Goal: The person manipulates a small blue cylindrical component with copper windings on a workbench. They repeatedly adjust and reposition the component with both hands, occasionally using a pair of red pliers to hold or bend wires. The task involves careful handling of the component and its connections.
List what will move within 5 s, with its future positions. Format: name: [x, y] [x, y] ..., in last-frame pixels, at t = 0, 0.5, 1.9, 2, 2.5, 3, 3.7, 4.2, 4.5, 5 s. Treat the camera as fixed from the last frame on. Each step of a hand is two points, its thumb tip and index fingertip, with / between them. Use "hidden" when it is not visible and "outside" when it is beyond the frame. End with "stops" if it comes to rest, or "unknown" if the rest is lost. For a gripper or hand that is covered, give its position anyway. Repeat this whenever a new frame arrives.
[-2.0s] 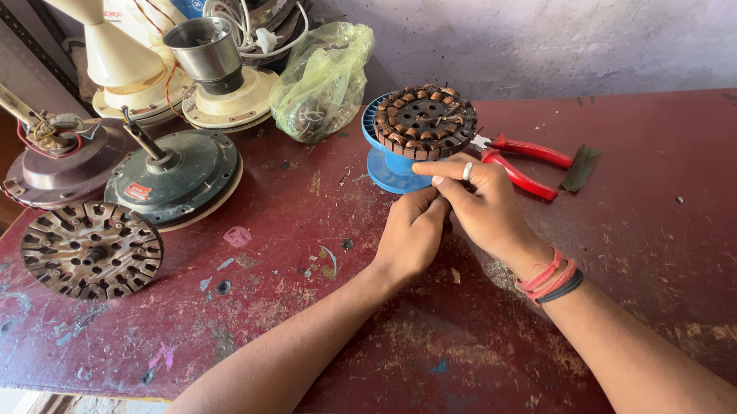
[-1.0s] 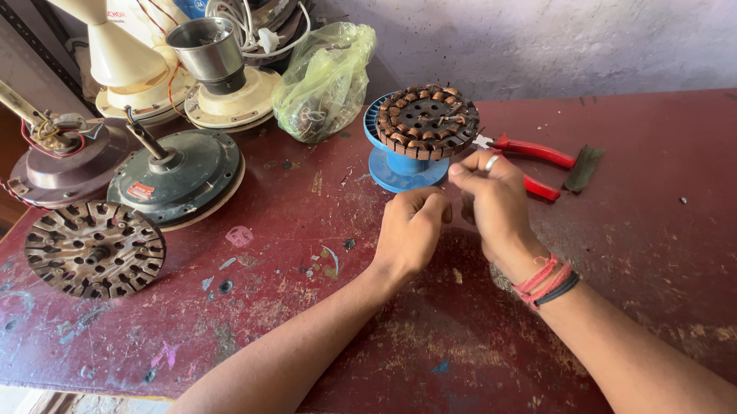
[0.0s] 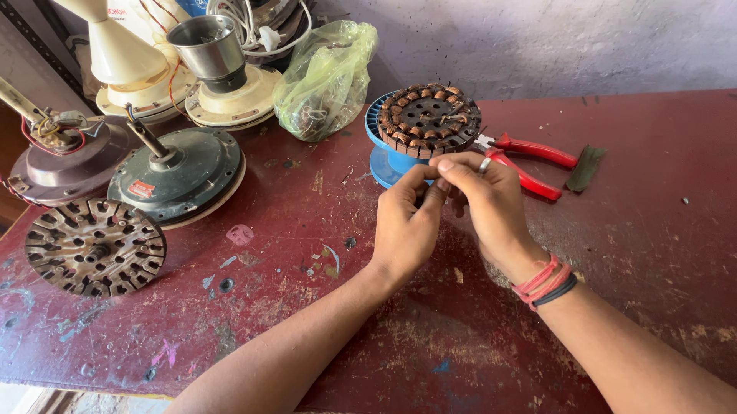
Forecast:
thin copper wire: [443, 181] [469, 202] [451, 200] [449, 197] hidden hidden hidden hidden hidden hidden
left hand: [444, 179]/[446, 178] [463, 208]/[463, 212] [455, 216]/[435, 233] [448, 213]/[433, 226] [433, 221]/[458, 222] [448, 229]/[461, 237] [449, 216]/[429, 228] [447, 238]/[459, 217] [455, 248]/[465, 241] [451, 246]/[460, 235]
right hand: [449, 168]/[437, 166] [469, 157]/[469, 161] [451, 161]/[436, 161] [450, 165]/[434, 162] [471, 144]/[467, 159] [458, 162]/[458, 170] [461, 173]/[459, 183] [461, 166]/[453, 167] [463, 178]/[445, 179] [445, 180]/[427, 177]

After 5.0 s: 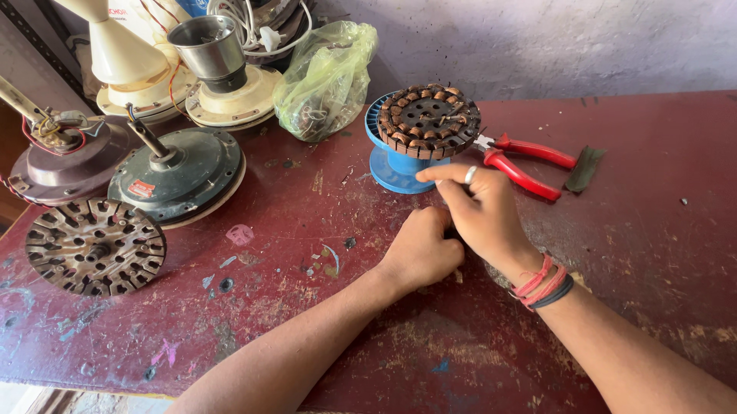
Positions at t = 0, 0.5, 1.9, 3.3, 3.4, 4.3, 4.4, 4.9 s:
thin copper wire: hidden hidden [451, 176] [472, 199] hidden hidden hidden [435, 187]
left hand: [450, 246]/[459, 236] [462, 265]/[472, 272] [449, 175]/[455, 181] [462, 219]/[475, 204] [462, 228]/[471, 216] [466, 236]/[478, 234] [466, 239]/[479, 240] [428, 173]/[423, 196]
right hand: [445, 180]/[427, 178] [488, 150]/[495, 174] [464, 160]/[450, 178] [471, 174]/[469, 184] [455, 181]/[459, 193] [485, 149]/[491, 164] [473, 153]/[490, 174] [439, 196]/[441, 219]

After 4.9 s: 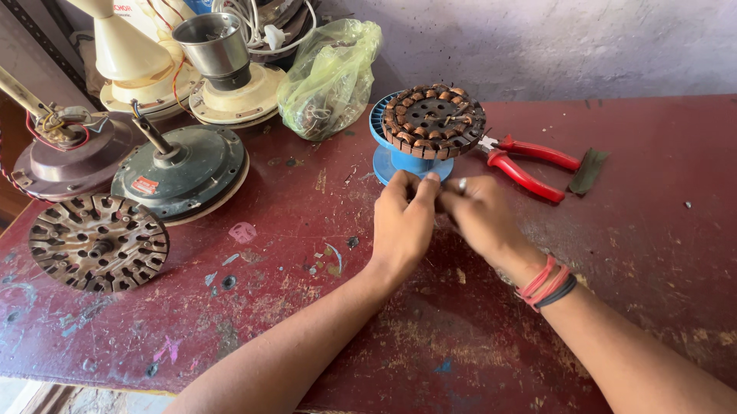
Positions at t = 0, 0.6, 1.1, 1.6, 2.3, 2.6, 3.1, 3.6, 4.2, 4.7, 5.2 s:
thin copper wire: [438, 187] [437, 169] [458, 182] [468, 178] [442, 188] [442, 171] [459, 178] [463, 191] [468, 188] [469, 187] [457, 185]
left hand: [431, 173]/[425, 196] [425, 169]/[439, 163] [443, 194]/[463, 184] [458, 197]/[470, 186] [436, 173]/[445, 183] [431, 163]/[435, 164] [458, 192]/[468, 186] [450, 204]/[465, 209] [457, 214]/[468, 217] [455, 213]/[467, 216] [436, 195]/[451, 195]
right hand: [442, 196]/[443, 219] [468, 159]/[464, 192] [467, 167]/[456, 165] [469, 157]/[469, 151] [445, 194]/[437, 197] [463, 166]/[451, 179] [466, 161]/[457, 161] [470, 165]/[467, 170] [472, 163]/[466, 158] [474, 160]/[470, 156] [471, 173]/[465, 177]

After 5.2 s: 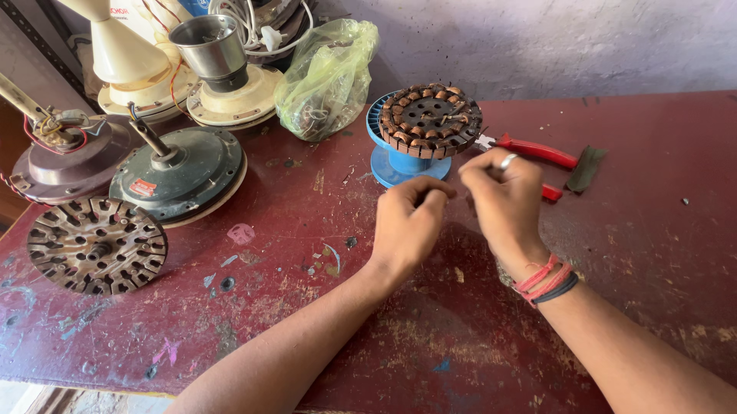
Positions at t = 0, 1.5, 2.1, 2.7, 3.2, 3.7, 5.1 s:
thin copper wire: [455, 184] [464, 178] [435, 181] [464, 187] [454, 181] [441, 182] [455, 178]
left hand: [434, 195]/[449, 195] [456, 196]/[464, 184] [428, 168]/[433, 161] [463, 199]/[465, 189] [445, 182]/[443, 183] [435, 170]/[444, 166] [430, 183]/[442, 199]
right hand: [469, 172]/[463, 176] [471, 160]/[464, 157] [452, 186]/[440, 196] [474, 164]/[464, 171] [462, 178]/[454, 195] [457, 184]/[449, 207] [472, 183]/[485, 202]

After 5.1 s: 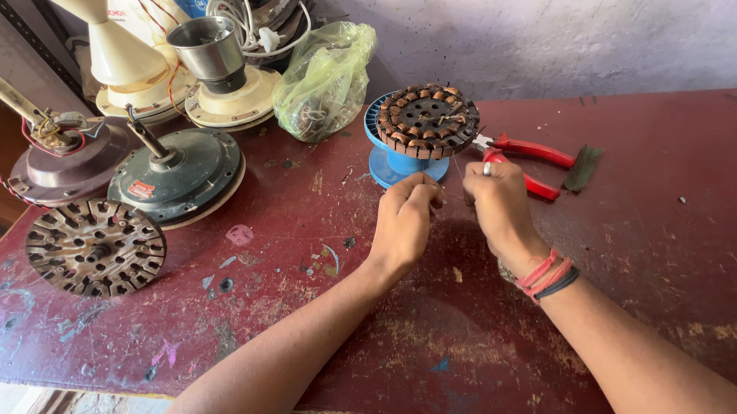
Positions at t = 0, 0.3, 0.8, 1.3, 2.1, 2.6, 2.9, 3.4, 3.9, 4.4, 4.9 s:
thin copper wire: [454, 178] [421, 186] [409, 199] hidden hidden hidden hidden [395, 203] [394, 216] [396, 199] [387, 215]
left hand: [428, 183]/[440, 199] [414, 158]/[414, 186] [402, 155]/[386, 179] [402, 159]/[436, 182] [372, 157]/[383, 176] [391, 167]/[430, 186] [378, 170]/[398, 182] [379, 160]/[390, 161] [368, 148]/[379, 168] [380, 175]/[387, 165] [361, 151]/[382, 166]
right hand: [470, 183]/[484, 202] [440, 177]/[427, 198] [421, 229]/[421, 237] [415, 203]/[416, 199] [395, 245]/[390, 198] [419, 215]/[406, 207] [405, 244]/[393, 209] [405, 222]/[403, 193] [399, 228]/[404, 179] [410, 215]/[399, 192] [394, 228]/[392, 204]

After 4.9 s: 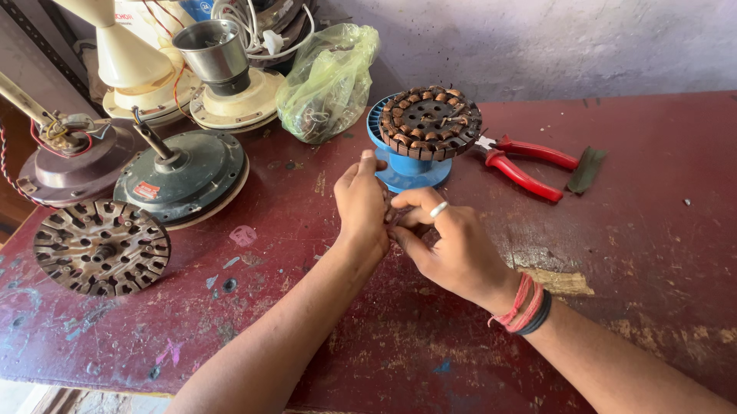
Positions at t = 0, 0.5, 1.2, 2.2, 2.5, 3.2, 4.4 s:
left hand: [364, 153]/[385, 167] [420, 171]/[437, 190] [386, 153]/[374, 179] [381, 146]/[376, 171] [388, 151]/[385, 176] [398, 172]/[417, 185] [398, 166]/[420, 171]
right hand: [396, 230]/[394, 206] [413, 213]/[409, 204] [407, 222]/[398, 206] [411, 221]/[405, 212] [407, 219]/[400, 217] [415, 219]/[402, 209] [420, 220]/[406, 206]

